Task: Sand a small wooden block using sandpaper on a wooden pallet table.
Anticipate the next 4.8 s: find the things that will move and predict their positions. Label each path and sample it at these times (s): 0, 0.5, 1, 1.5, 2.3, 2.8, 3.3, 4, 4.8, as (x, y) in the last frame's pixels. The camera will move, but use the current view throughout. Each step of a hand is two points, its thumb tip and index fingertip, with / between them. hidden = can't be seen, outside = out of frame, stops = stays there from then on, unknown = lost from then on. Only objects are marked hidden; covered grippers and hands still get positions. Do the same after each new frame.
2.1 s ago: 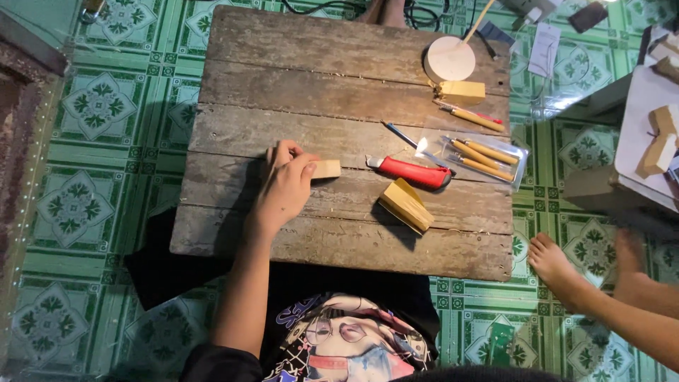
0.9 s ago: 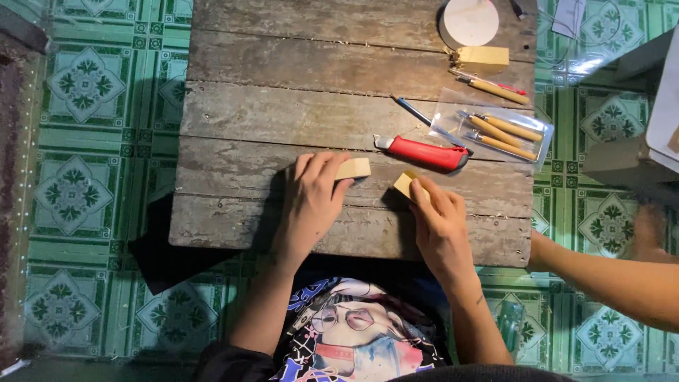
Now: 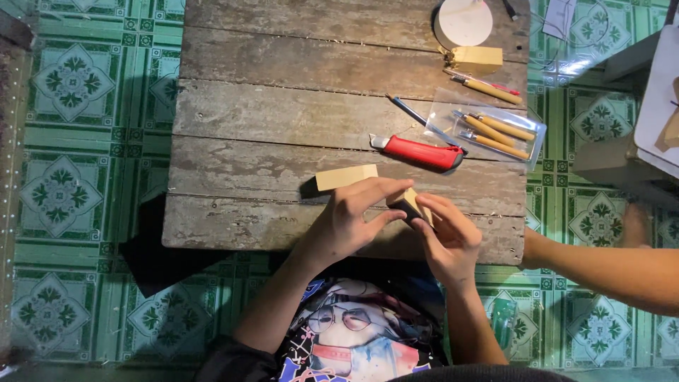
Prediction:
sandpaper-wrapped sanding block: (415, 209) (416, 213) (403, 209) (402, 208) (402, 220) (387, 226) (390, 180) (373, 170) (371, 164)
left hand: (409, 216)/(416, 181) (405, 213)/(413, 187) (405, 218)/(409, 189) (407, 214)/(409, 183) (396, 226)/(391, 217) (392, 233)/(384, 223) (363, 193)/(353, 158) (348, 185)/(351, 171) (343, 187)/(350, 172)
right hand: (409, 220)/(418, 199) (406, 225)/(417, 203) (405, 225)/(409, 202) (404, 227)/(406, 202) (395, 230)/(400, 179) (383, 236)/(376, 191) (385, 179)/(396, 152) (368, 165)/(384, 141) (368, 158)/(384, 137)

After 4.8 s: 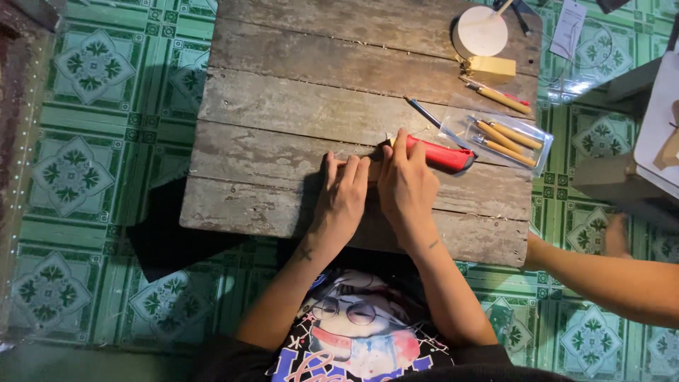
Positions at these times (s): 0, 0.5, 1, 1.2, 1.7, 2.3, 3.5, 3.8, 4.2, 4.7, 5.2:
small wooden block with beveled end: (359, 172) (364, 174) (364, 173) (365, 173) (364, 173) (359, 177) (351, 177) (354, 173) (357, 182) (370, 180) (400, 210)
sandpaper-wrapped sanding block: (390, 159) (390, 187) (396, 169) (395, 186) (393, 164) (393, 183) (395, 189) (395, 185) (390, 163) (475, 206) (473, 210)
left hand: (362, 180)/(369, 165) (363, 181)/(371, 167) (365, 182)/(371, 168) (370, 185)/(370, 168) (369, 183)/(371, 168) (361, 181)/(366, 172) (358, 187)/(357, 184) (357, 184)/(360, 178) (356, 188)/(361, 180) (370, 195)/(372, 168) (400, 220)/(402, 195)
right hand: (387, 154)/(404, 134) (387, 171)/(403, 150) (388, 162)/(404, 142) (391, 172)/(406, 150) (391, 155)/(405, 136) (392, 165)/(406, 146) (393, 178)/(408, 163) (391, 169)/(408, 153) (387, 150)/(403, 135) (494, 191)/(479, 175) (490, 194)/(478, 175)

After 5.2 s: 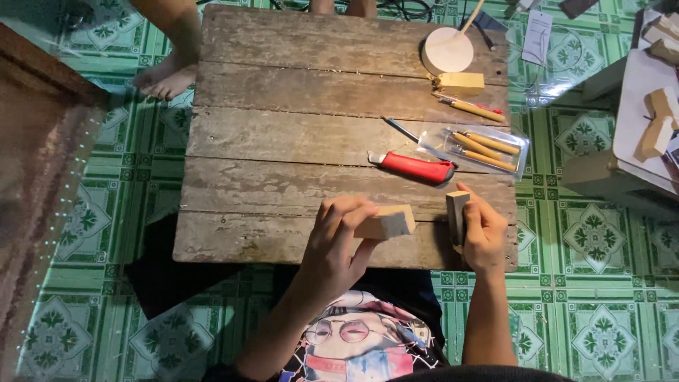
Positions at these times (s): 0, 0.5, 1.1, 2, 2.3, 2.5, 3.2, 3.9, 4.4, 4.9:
small wooden block with beveled end: (378, 224) (380, 227) (395, 246) (362, 203) (367, 204) (370, 205) (361, 204) (360, 206) (366, 208) (365, 206)
sandpaper-wrapped sanding block: (457, 218) (454, 218) (454, 217) (447, 211) (424, 207) (422, 207) (379, 194) (379, 202) (379, 195) (377, 193)
left hand: (380, 233)/(378, 209) (387, 237)/(379, 212) (401, 245)/(383, 244) (374, 205)/(363, 192) (379, 211)/(368, 195) (385, 230)/(368, 194) (362, 221)/(356, 180) (375, 218)/(354, 182) stops
right hand: (471, 201)/(458, 183) (466, 205)/(457, 186) (462, 203)/(454, 184) (453, 203)/(455, 181) (427, 205)/(428, 181) (422, 202)/(426, 181) (381, 186)/(382, 168) (377, 187)/(380, 165) (377, 184)/(382, 163) (371, 186)/(379, 165)

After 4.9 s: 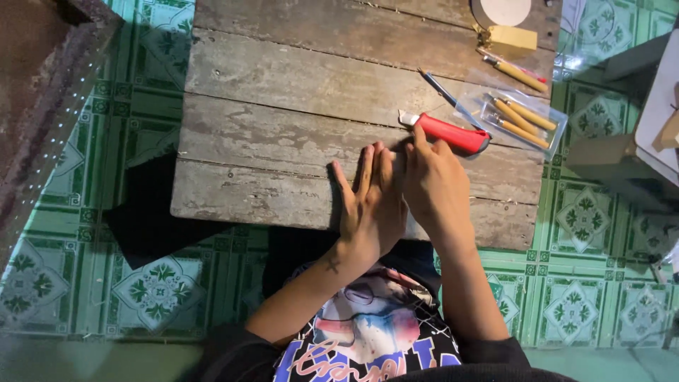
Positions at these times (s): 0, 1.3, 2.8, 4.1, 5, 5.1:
sandpaper-wrapped sanding block: (408, 161) (404, 161) (406, 183) (400, 153) (410, 163) (434, 176)
left hand: (402, 194)/(389, 151) (398, 196)/(388, 154) (388, 198)/(394, 157) (395, 195)/(391, 154) (389, 204)/(388, 155) (393, 202)/(389, 155)
right hand: (403, 154)/(414, 130) (402, 151)/(410, 127) (404, 157)/(410, 132) (403, 144)/(409, 120) (417, 147)/(417, 123) (439, 165)/(436, 139)

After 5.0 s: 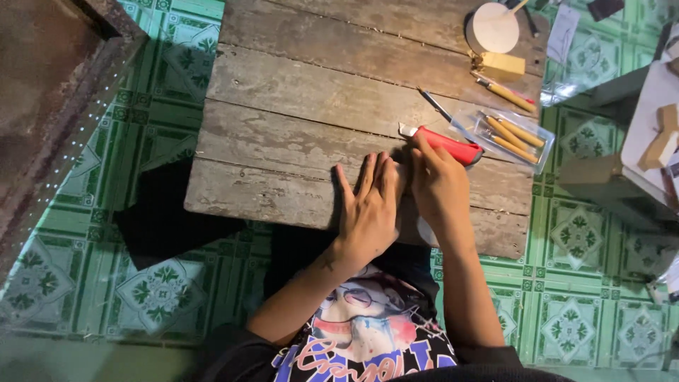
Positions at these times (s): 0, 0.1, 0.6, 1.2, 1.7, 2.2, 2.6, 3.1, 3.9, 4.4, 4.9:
small wooden block with beveled end: (397, 185) (395, 187) (400, 185) (442, 204) (445, 212) (432, 213) (410, 174) (389, 165) (381, 160) (377, 174) (384, 171)
sandpaper-wrapped sanding block: (410, 170) (432, 182) (455, 209) (457, 209) (453, 211) (457, 213) (457, 214) (456, 214) (452, 211) (449, 206) (446, 205)
left hand: (389, 207)/(390, 162) (393, 206)/(390, 162) (400, 200)/(398, 159) (438, 222)/(451, 179) (441, 238)/(453, 189) (431, 240)/(433, 196) (411, 194)/(413, 157) (381, 179)/(399, 155) (386, 187)/(393, 144) (379, 193)/(386, 164) (388, 182)/(404, 171)
right hand: (416, 156)/(416, 134) (436, 172)/(434, 148) (468, 202)/(462, 180) (467, 201)/(461, 180) (463, 203)/(458, 183) (465, 203)/(461, 180) (464, 204)/(460, 181) (462, 205)/(459, 182) (455, 204)/(456, 181) (446, 201)/(450, 177) (442, 202)/(446, 178)

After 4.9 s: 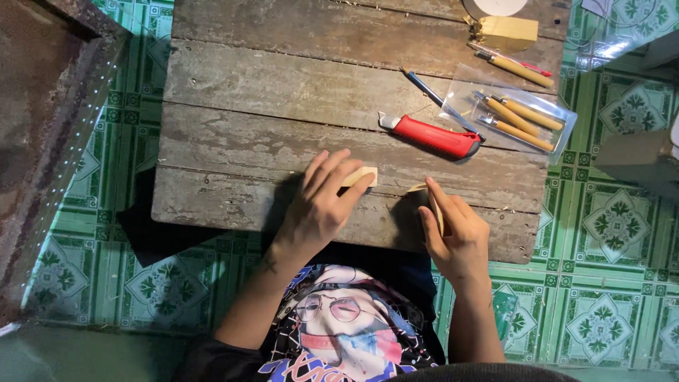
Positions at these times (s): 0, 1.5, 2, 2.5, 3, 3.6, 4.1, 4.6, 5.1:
small wooden block with beveled end: (348, 177) (352, 175) (352, 175) (378, 185) (381, 217) (381, 215) (372, 213) (371, 200) (372, 203)
left hand: (358, 187)/(372, 176) (328, 190)/(337, 169) (334, 181)/(344, 158) (380, 204)/(390, 170) (393, 230)/(401, 199) (387, 235)/(389, 204) (388, 232)/(377, 190) (370, 211)/(376, 206) (379, 213)/(379, 198)
right hand: (423, 207)/(427, 180) (429, 204)/(430, 179) (431, 205)/(433, 179) (439, 202)/(443, 178) stops

